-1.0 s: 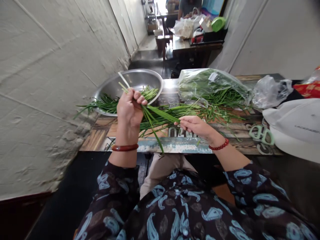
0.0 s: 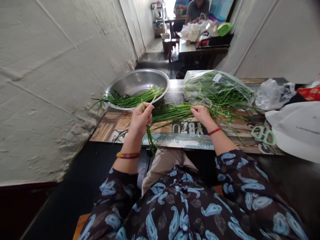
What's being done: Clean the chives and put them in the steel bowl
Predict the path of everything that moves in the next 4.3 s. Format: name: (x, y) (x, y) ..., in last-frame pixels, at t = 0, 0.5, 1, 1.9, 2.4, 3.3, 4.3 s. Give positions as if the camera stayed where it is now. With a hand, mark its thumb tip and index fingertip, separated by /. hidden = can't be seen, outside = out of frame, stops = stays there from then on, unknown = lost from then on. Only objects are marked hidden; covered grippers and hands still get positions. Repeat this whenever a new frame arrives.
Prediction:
handful of green chives: (149, 131) (163, 125) (160, 134) (169, 128) (170, 125) (171, 126) (154, 134)
left hand: (155, 105)/(151, 109) (180, 115)/(179, 116) (175, 121)/(173, 125) (178, 127)/(174, 132) (181, 124)/(177, 129) (182, 125)/(178, 130) (161, 114)/(161, 121)
right hand: (191, 109)/(189, 109) (200, 107)/(198, 106) (197, 112)/(195, 111) (192, 120)/(190, 120) (194, 114)/(191, 116) (193, 115)/(189, 117) (198, 114)/(196, 114)

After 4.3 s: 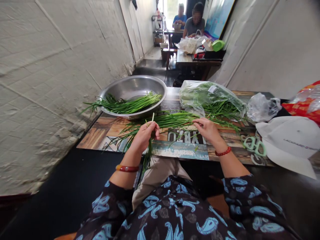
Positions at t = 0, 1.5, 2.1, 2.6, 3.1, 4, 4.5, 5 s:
handful of green chives: (150, 143) (166, 116) (166, 116) (158, 112) (162, 113) (167, 114) (172, 113) (172, 117)
single chive stalk: hidden (180, 114) (179, 110) (181, 105) (190, 115) (180, 114) (181, 112) (179, 114)
left hand: (158, 123)/(158, 129) (176, 107)/(176, 114) (175, 109)/(177, 109) (165, 102)/(168, 106) (171, 105)/(173, 107) (180, 110)/(179, 108) (182, 109)/(182, 117) (182, 115)/(180, 119)
right hand: (195, 124)/(192, 123) (191, 114)/(189, 113) (190, 110)/(189, 108) (200, 103)/(202, 99) (206, 100)/(206, 100) (187, 107)/(186, 108) (186, 107)/(186, 108) (184, 109)/(185, 111)

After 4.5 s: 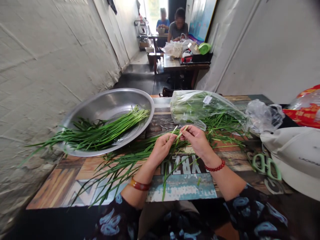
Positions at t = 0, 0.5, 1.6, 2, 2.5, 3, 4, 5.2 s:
handful of green chives: (164, 141) (166, 144) (166, 142) (166, 142) (163, 142) (164, 142) (161, 140) (152, 140)
left hand: (177, 136)/(178, 144) (177, 140)/(176, 145) (178, 140)/(175, 142) (176, 139)/(175, 144) (172, 139)/(171, 143) (173, 140)/(173, 142) (170, 137)/(171, 139) (159, 128)/(163, 134)
right hand: (182, 132)/(181, 131) (179, 134)/(180, 135) (177, 139)/(179, 141) (178, 137)/(182, 142) (199, 129)/(198, 134) (181, 139)/(181, 139) (201, 121)/(200, 126) (194, 135)/(200, 140)

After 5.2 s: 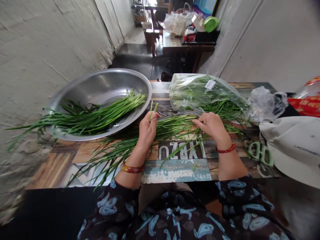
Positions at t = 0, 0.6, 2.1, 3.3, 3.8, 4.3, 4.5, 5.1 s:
handful of green chives: (148, 125) (152, 126) (157, 130) (159, 129) (155, 127) (153, 126) (159, 129) (156, 128)
left hand: (155, 113)/(159, 119) (163, 119)/(162, 125) (169, 126)/(170, 130) (172, 125)/(171, 130) (168, 121)/(165, 127) (165, 119)/(166, 123) (173, 126)/(174, 127) (170, 124)/(169, 128)
right hand: (192, 121)/(197, 127) (186, 125)/(186, 127) (200, 113)/(196, 112) (204, 104)/(200, 112) (188, 120)/(188, 123) (185, 121)/(184, 123) (179, 125)/(178, 125) (197, 110)/(195, 117)

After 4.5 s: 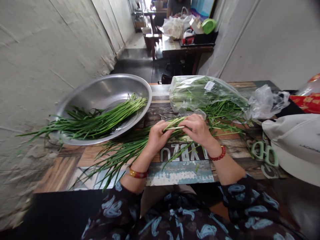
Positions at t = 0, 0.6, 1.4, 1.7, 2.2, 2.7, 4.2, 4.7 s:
handful of green chives: (161, 131) (158, 131) (149, 128) (149, 129) (161, 132) (155, 131) (159, 132) (158, 137)
left hand: (174, 128)/(175, 129) (171, 127)/(170, 130) (160, 117)/(160, 122) (162, 118)/(160, 121) (176, 130)/(175, 128) (171, 124)/(169, 127) (174, 128)/(171, 130) (168, 133)/(173, 132)
right hand: (180, 127)/(180, 127) (197, 112)/(196, 118) (190, 121)/(189, 126) (185, 130)/(185, 132) (181, 128)/(179, 127) (184, 121)/(184, 113) (181, 125)/(180, 126) (188, 116)/(188, 119)

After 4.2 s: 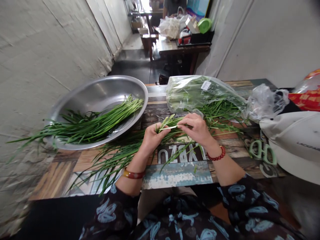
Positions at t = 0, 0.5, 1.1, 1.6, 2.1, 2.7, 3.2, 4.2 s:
handful of green chives: (155, 133) (155, 139) (155, 138) (154, 137) (154, 138) (153, 135) (148, 133) (153, 134)
left hand: (170, 129)/(168, 131) (164, 134)/(170, 133) (164, 134)/(170, 131) (160, 133)/(166, 134) (163, 132)/(166, 133) (165, 129)/(169, 128) (156, 122)/(159, 126) (168, 126)/(169, 131)
right hand: (178, 125)/(177, 126) (184, 116)/(185, 119) (177, 124)/(177, 127) (203, 107)/(200, 111) (175, 128)/(174, 130) (183, 116)/(179, 114) (185, 121)/(183, 124) (178, 123)/(180, 127)

